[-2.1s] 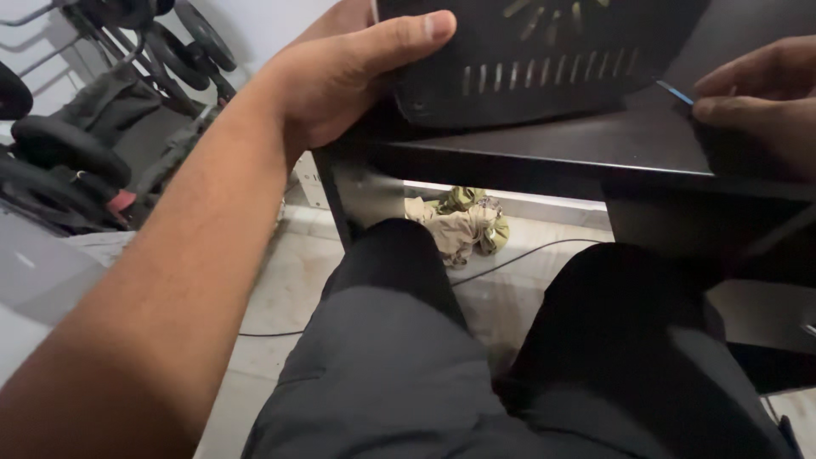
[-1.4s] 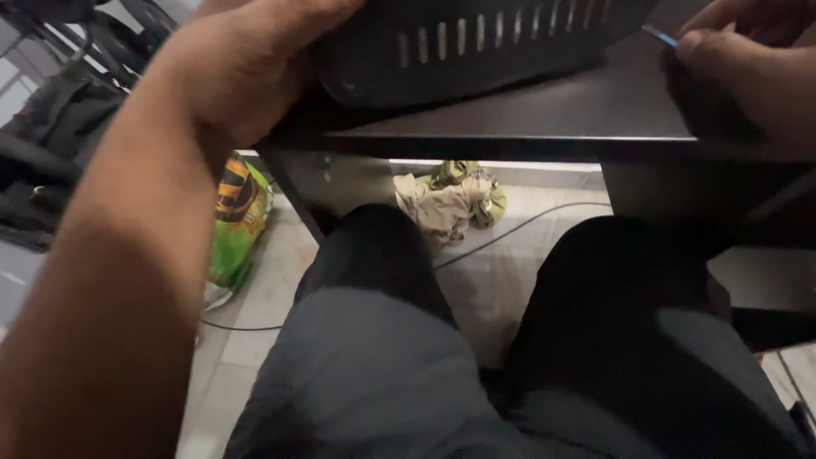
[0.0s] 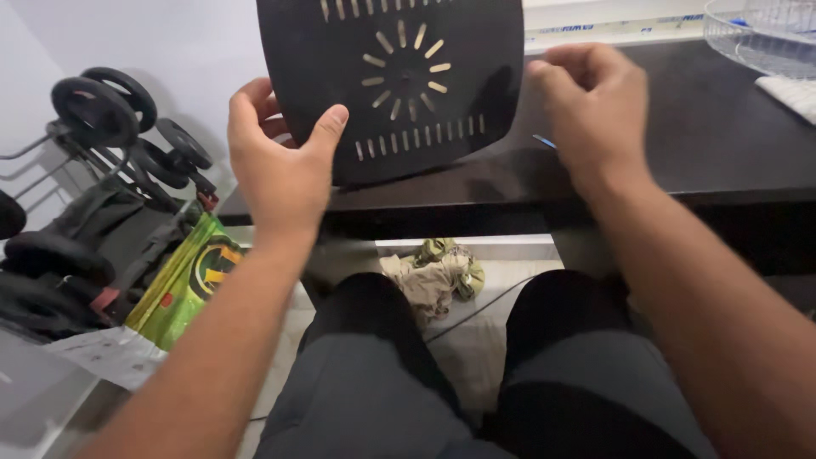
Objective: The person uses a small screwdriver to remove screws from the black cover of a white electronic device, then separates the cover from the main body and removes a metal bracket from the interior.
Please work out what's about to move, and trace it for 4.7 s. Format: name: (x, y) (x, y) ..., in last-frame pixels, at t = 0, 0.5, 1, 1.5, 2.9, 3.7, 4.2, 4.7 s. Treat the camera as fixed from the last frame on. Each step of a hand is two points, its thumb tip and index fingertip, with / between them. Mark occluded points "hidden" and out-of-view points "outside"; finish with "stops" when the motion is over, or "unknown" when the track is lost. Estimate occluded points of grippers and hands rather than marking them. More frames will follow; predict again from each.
black vented plastic cover: (403, 71) (369, 91) (375, 79) (385, 76) (387, 79) (383, 76) (379, 74) (413, 103)
left hand: (338, 112)/(281, 86) (309, 133)/(249, 109) (311, 126)/(272, 130) (287, 75)/(249, 40) outside outside (263, 13)/outside (283, 132)/(307, 161)
right hand: (540, 69)/(542, 64) (484, 106)/(487, 100) (485, 97)/(492, 76) (466, 112)/(489, 62) (445, 130)/(475, 77) (447, 128)/(473, 77) (484, 94)/(500, 76) (566, 29)/(531, 89)

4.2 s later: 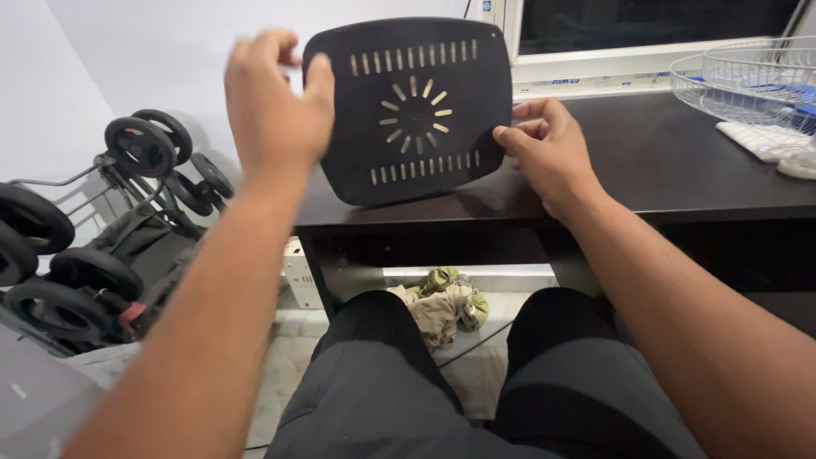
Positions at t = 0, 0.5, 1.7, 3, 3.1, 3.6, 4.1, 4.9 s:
black vented plastic cover: (412, 112) (441, 136) (530, 133) (484, 104) (487, 98) (561, 49) (634, 68) (635, 124)
white plastic fan body: hidden (398, 81) (398, 81) (359, 101) (362, 101) (409, 110) stops
left hand: (325, 64)/(299, 50) (339, 155)/(352, 180) (411, 139)/(415, 84) (349, 102)/(312, 89) (347, 105)/(339, 107) (346, 113)/(358, 111) stops
right hand: (500, 132)/(514, 117) (570, 80)/(541, 127) (623, 101)/(562, 89) (578, 97)/(552, 81) (582, 95)/(544, 94) (598, 114)/(576, 116) (683, 124)/(675, 103) (707, 116)/(737, 123)

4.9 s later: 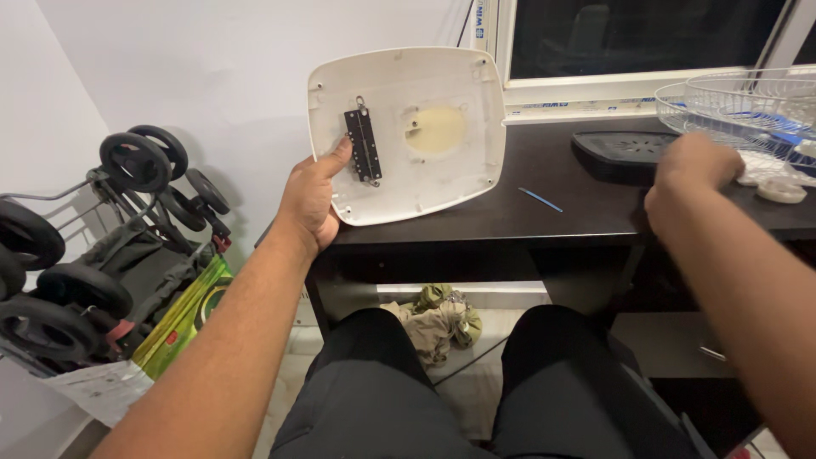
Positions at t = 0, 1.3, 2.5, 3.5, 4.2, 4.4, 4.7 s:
black vented plastic cover: (625, 149) (640, 156) stops
white plastic fan body: (407, 134) (412, 136) (413, 134) (479, 127) stops
small blue screwdriver: (541, 200) hidden hidden (484, 177) (472, 177) (477, 177) (481, 179)
left hand: (348, 139)/(361, 135) (351, 143)/(365, 138) (351, 143)/(366, 140) (450, 171)/(442, 165) (452, 178)/(462, 172) stops
right hand: (693, 144)/(721, 151) (551, 247)/(538, 209) (579, 232)/(552, 215) (507, 182)/(489, 181) (483, 180)/(473, 196) (490, 179)/(475, 194) (502, 179)/(472, 193)

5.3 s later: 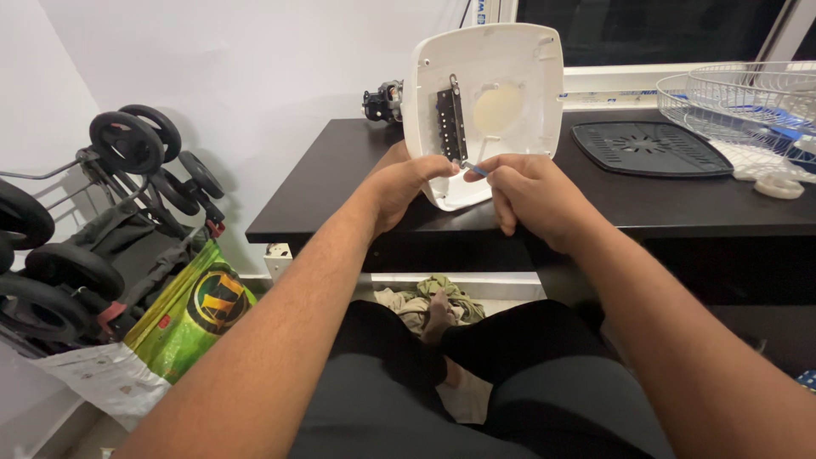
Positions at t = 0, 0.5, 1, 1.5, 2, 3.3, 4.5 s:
left hand: (454, 170)/(461, 151) (452, 169)/(462, 158) (449, 169)/(463, 160) (449, 170)/(463, 161) (450, 168)/(465, 158) (451, 167)/(461, 164) (450, 170)/(466, 167)
right hand: (496, 177)/(469, 183) (493, 179)/(473, 181) (483, 173)/(474, 185) (494, 183)/(491, 177) (491, 163)/(481, 163) (494, 185)/(477, 177) (476, 159)/(468, 163)

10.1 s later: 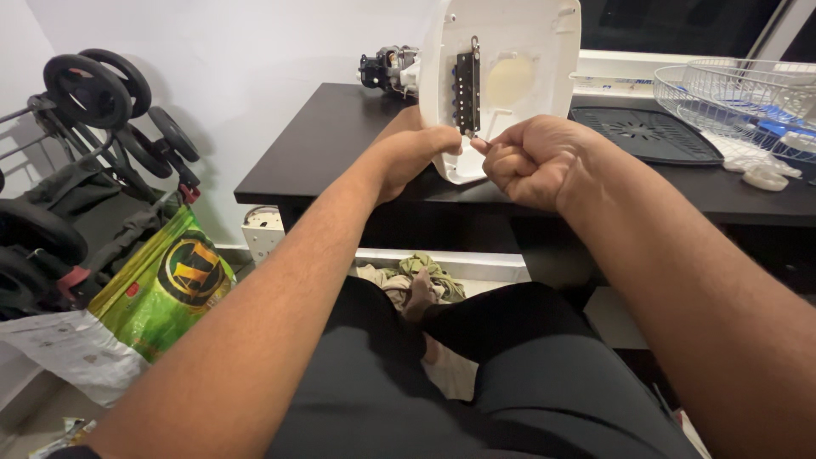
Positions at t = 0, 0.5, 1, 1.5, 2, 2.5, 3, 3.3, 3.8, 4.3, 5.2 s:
right hand: (493, 141)/(474, 142) (493, 141)/(474, 143) (492, 134)/(478, 143) (492, 141)/(478, 150) (494, 136)/(480, 143) (504, 143)/(490, 146) (486, 144)/(480, 147) (497, 146)/(484, 153) (494, 143)/(482, 150) (491, 131)/(494, 145) (494, 140)/(485, 136)

